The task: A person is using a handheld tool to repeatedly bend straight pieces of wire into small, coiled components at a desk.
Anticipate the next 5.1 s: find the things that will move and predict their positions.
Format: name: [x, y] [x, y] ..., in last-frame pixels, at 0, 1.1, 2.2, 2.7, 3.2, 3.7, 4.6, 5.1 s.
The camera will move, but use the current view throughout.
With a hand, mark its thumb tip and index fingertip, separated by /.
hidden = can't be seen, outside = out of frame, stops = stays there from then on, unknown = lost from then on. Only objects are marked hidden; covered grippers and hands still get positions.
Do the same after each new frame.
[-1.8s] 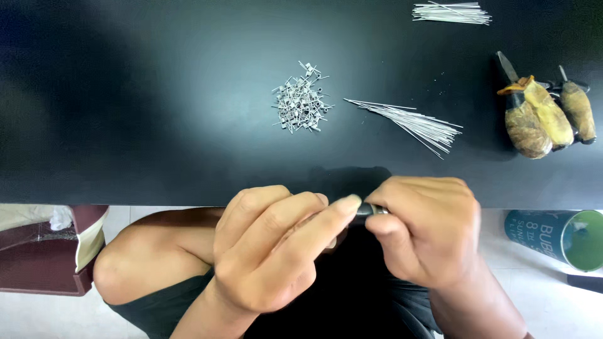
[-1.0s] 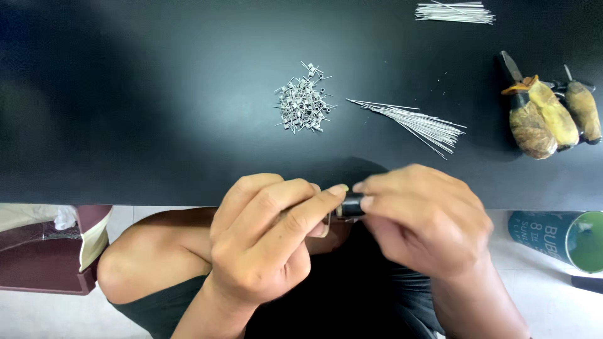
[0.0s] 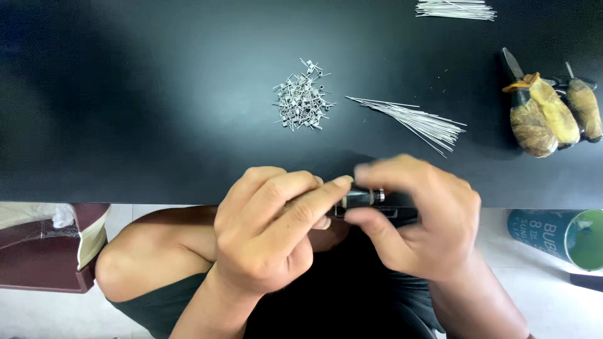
tape-wrapped mandrel tool with metal rod: [311, 202] [260, 142] [288, 227] [294, 222] [291, 198] [304, 214] [310, 212] [312, 211]
black cylindrical winding tool: [362, 197] hidden hidden hidden [367, 191] [343, 211] [353, 206] [353, 205]
thin silver wire piece: hidden hidden [338, 224] [335, 220] [315, 159] [328, 179] [333, 243] [333, 235]
left hand: [305, 185]/[342, 179] [270, 134]/[262, 130] [283, 229]/[317, 190] [290, 233]/[322, 197] [288, 185]/[314, 173] [306, 210]/[326, 196] [306, 200]/[330, 197] [311, 204]/[328, 200]
right hand: [348, 207]/[364, 177] [396, 110]/[401, 117] [369, 182]/[356, 208] [373, 182]/[359, 208] [362, 196]/[372, 190] [356, 218]/[345, 218] [360, 193]/[362, 196] [366, 200]/[362, 193]

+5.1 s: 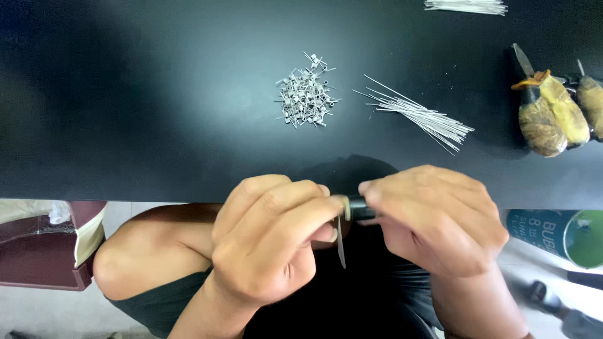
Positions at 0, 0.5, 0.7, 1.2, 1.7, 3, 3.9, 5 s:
tape-wrapped mandrel tool with metal rod: [318, 214] [321, 202] [328, 207] [337, 207] [316, 219] [281, 168] [313, 225] [305, 200]
black cylindrical winding tool: [361, 208] [360, 197] [371, 201] [377, 204] [445, 174] hidden hidden [388, 195]
thin silver wire piece: [340, 239] [340, 215] [352, 216] [356, 203] [345, 211] hidden hidden hidden
thin silver wire piece: hidden hidden hidden hidden hidden hidden [343, 251] [335, 156]
left hand: [318, 207]/[335, 202] [320, 201]/[330, 192] [341, 196]/[348, 195] [351, 210]/[321, 241] [333, 208]/[300, 251] [282, 173]/[288, 149] [317, 233]/[352, 191] [316, 182]/[336, 174]
right hand: [375, 203]/[371, 196] [373, 190]/[370, 184] [392, 179]/[392, 224] [391, 202]/[379, 228] [429, 180]/[454, 178] [420, 100]/[421, 111] [362, 235]/[349, 244] [384, 198]/[383, 209]

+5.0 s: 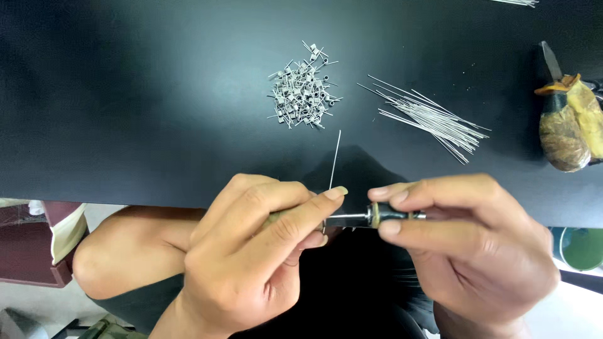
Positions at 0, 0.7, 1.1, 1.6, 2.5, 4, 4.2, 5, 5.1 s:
tape-wrapped mandrel tool with metal rod: [297, 222] [322, 231] [323, 224] [318, 206] [319, 194] [260, 149] [262, 175] [309, 263] [308, 262]
black cylindrical winding tool: [392, 216] [366, 226] [366, 214] [360, 201] [360, 189] hidden hidden hidden hidden
thin silver wire piece: [334, 171] [346, 255] hidden hidden [338, 183] hidden hidden hidden hidden
left hand: [311, 202]/[334, 193] [328, 225]/[344, 215] [343, 212]/[352, 198] [325, 194]/[350, 183] [310, 180]/[323, 190] [280, 137]/[259, 132] [259, 176]/[275, 144] [315, 276]/[353, 210] [315, 275]/[352, 210]
right hand: [387, 218]/[386, 232] [366, 242]/[378, 228] [392, 219]/[381, 227] [378, 179]/[380, 231] [373, 196]/[362, 185] [412, 111]/[416, 118] [432, 110]/[433, 121] [341, 258]/[339, 273] [343, 261]/[340, 272]

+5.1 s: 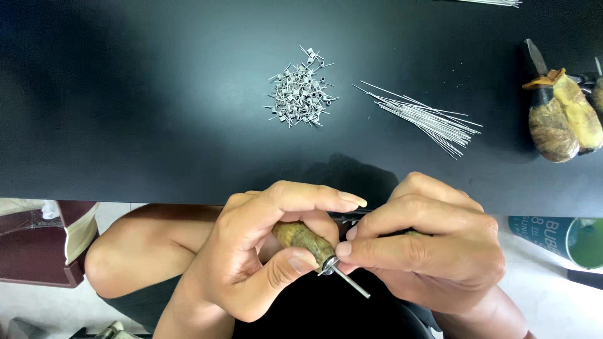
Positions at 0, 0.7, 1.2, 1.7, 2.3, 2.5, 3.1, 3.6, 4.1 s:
tape-wrapped mandrel tool with metal rod: [308, 245] [302, 201] [317, 229] [322, 222] [315, 221] [312, 209] [321, 204] [320, 201] [301, 174]
black cylindrical winding tool: hidden [373, 199] [351, 224] [367, 214] [367, 212] [358, 204] [362, 201] [365, 197] [396, 155]
thin silver wire piece: [333, 265] [324, 161] [337, 186] [344, 215] [342, 238] [335, 228] [342, 221] [341, 206] [327, 164]
left hand: [313, 254]/[348, 199] [301, 202]/[325, 172] [317, 231]/[333, 206] [336, 218]/[338, 221] [318, 208]/[354, 201] [309, 193]/[342, 185] [318, 201]/[339, 191] [323, 193]/[336, 185] [312, 179]/[303, 156]
right hand: [341, 247]/[339, 257] [355, 205]/[358, 187] [360, 239]/[345, 227] [393, 228]/[363, 215] [393, 205]/[389, 235] [364, 195]/[363, 205] [374, 190]/[373, 197] [357, 197]/[354, 181] [389, 164]/[373, 150]

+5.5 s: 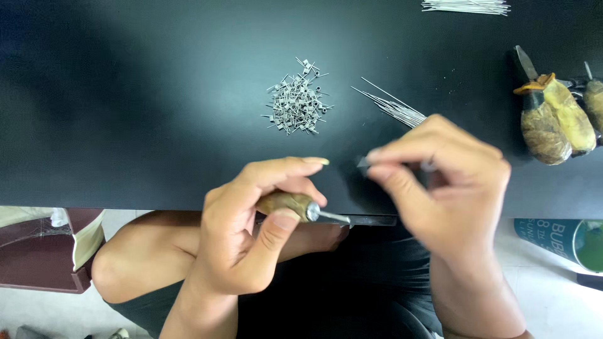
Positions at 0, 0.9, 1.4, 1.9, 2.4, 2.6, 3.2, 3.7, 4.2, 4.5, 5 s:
tape-wrapped mandrel tool with metal rod: [292, 205] [301, 239] [306, 236] [299, 208] [306, 218] [312, 227] [305, 215] [305, 214] [305, 207] [309, 203] [316, 202]
black cylindrical winding tool: [426, 168] [399, 234] [382, 216] [368, 201] [355, 215] [348, 221] [355, 207] [357, 207] [355, 199] stops
thin silver wire piece: [364, 165] [327, 256] [347, 204] [320, 170] [328, 185] [331, 255] [330, 220] [330, 216] [331, 213] [327, 192] [334, 197]
left hand: [291, 210]/[313, 167] [307, 249]/[339, 191] [301, 237]/[337, 218] [296, 201]/[319, 185] [306, 220]/[324, 201] [312, 231]/[322, 202] [306, 211]/[337, 192] [302, 207]/[341, 192] [319, 200]/[340, 185] [305, 197]/[308, 204] [318, 195]/[310, 216]
right hand: [367, 155]/[374, 157] [337, 242]/[334, 247] [365, 201]/[390, 200] [361, 188]/[354, 191] [339, 214]/[343, 223] [349, 237]/[362, 220] [360, 230]/[343, 186] [367, 228]/[344, 188] [372, 203]/[349, 195] [364, 214]/[355, 195] [366, 192]/[363, 214]

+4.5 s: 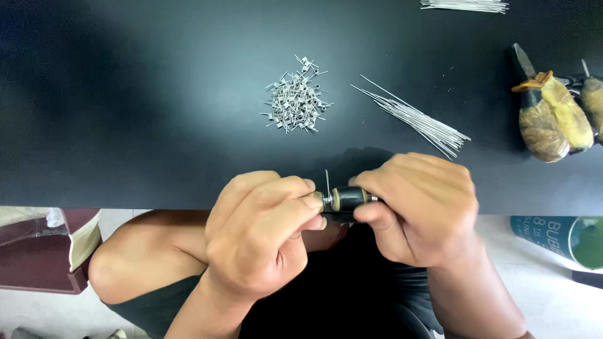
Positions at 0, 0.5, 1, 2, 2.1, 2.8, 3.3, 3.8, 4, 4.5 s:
tape-wrapped mandrel tool with metal rod: [309, 202] [317, 200] [284, 159] [257, 178] [261, 180] [297, 239] [298, 244] [290, 207] [294, 208] [307, 225]
black cylindrical winding tool: [351, 198] [355, 195] [435, 136] hidden hidden hidden hidden [376, 202] [361, 201] [359, 222]
thin silver wire piece: [328, 190] [335, 195] [301, 146] hidden hidden hidden hidden hidden hidden hidden
thin silver wire piece: hidden hidden hidden hidden hidden [334, 249] [325, 259] [314, 166] [317, 168] [331, 189]
left hand: [306, 195]/[309, 203] [318, 193]/[310, 214] [306, 155]/[292, 148] [266, 178]/[271, 146] [264, 180]/[275, 148] [303, 245]/[339, 190] [304, 256]/[340, 200] [284, 202]/[312, 182] [292, 203]/[316, 181] [310, 228]/[328, 208]
right hand: [365, 212]/[355, 193] [367, 191]/[363, 212] [413, 138]/[414, 132] [406, 98]/[407, 106] [413, 95]/[413, 109] [340, 243]/[338, 245] [332, 242]/[332, 250] [352, 213]/[357, 188] [359, 190]/[345, 185] [340, 217]/[346, 228]

